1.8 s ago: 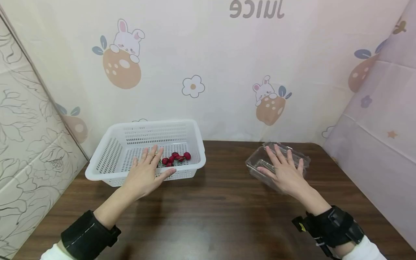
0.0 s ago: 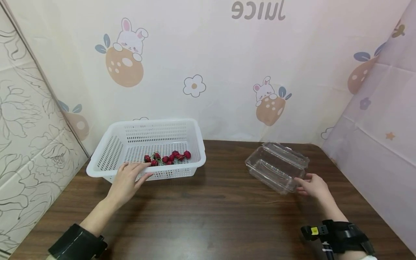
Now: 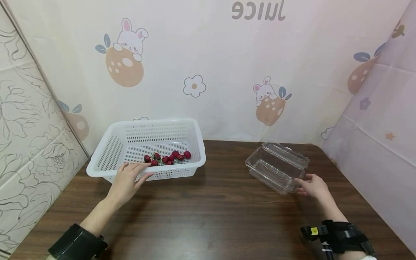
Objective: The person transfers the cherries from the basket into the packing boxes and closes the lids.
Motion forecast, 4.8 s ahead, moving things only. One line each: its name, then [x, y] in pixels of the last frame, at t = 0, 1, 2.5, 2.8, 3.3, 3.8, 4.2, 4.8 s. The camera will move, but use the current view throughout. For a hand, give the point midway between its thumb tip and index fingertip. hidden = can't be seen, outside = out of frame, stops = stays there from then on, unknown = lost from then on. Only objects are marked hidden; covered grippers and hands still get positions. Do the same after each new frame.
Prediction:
white plastic basket: [148, 149] [148, 149] [153, 153] [156, 154] [158, 156] [162, 157] [163, 157] [166, 156]
clear plastic clamshell box: [277, 168] [275, 169] [261, 177] [259, 179] [255, 181] [250, 184] [245, 188] [242, 194]
left hand: [156, 171] [156, 172] [161, 177] [165, 178] [170, 179] [174, 179] [176, 179] [181, 178]
right hand: [310, 178] [308, 181] [297, 188] [295, 188] [290, 190] [287, 193] [281, 197] [278, 202]

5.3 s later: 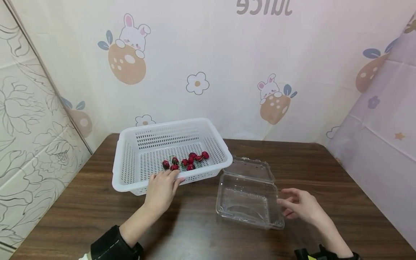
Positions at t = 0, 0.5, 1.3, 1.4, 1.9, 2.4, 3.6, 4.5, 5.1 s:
left hand: [188, 178] [186, 177] [175, 155] [175, 154] [176, 144] [179, 143] [180, 160] [176, 159] [177, 151]
right hand: [287, 198] [286, 185] [281, 185] [280, 186] [278, 188] stops

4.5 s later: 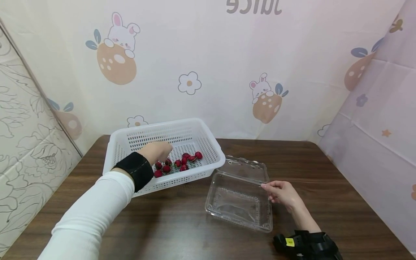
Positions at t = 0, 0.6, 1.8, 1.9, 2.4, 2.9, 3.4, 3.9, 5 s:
pair of red cherries: [162, 171] [163, 165] [174, 153] [177, 154] [197, 166] [212, 185] [220, 198] [224, 206] [227, 208]
left hand: [168, 159] [169, 152] [171, 143] [174, 144] [193, 160] [210, 177] [220, 190] [227, 199] [232, 199]

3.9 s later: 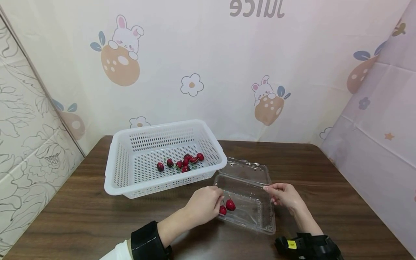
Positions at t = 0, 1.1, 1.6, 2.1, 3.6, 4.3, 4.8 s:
left hand: [228, 201] [234, 201] [233, 198] [220, 190] [183, 165] [182, 167] [183, 168]

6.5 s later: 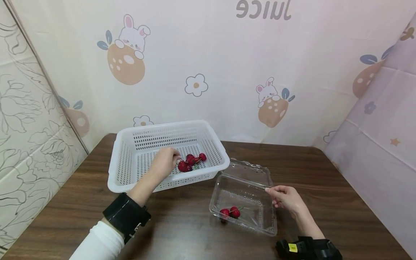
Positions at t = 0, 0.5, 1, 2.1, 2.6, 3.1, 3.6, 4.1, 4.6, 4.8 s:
pair of red cherries: [185, 167] [197, 160] [214, 173] [229, 196] [229, 200] [232, 205] stops
left hand: [186, 158] [194, 155] [211, 167] [230, 190] [232, 193] [230, 199] [231, 200] [234, 195] [232, 191] [226, 187]

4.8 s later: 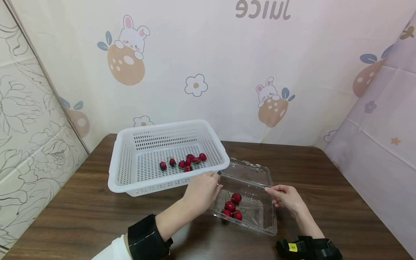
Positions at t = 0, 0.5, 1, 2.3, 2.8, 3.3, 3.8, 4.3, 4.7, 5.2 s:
pair of red cherries: [185, 166] [185, 166] [185, 166] [185, 166] [185, 166] [184, 167] [182, 170] [184, 167] [187, 161] [194, 155]
left hand: [225, 187] [212, 175] [196, 167] [184, 168] [183, 171] [182, 169] [182, 168] [183, 167] [183, 165] [192, 162]

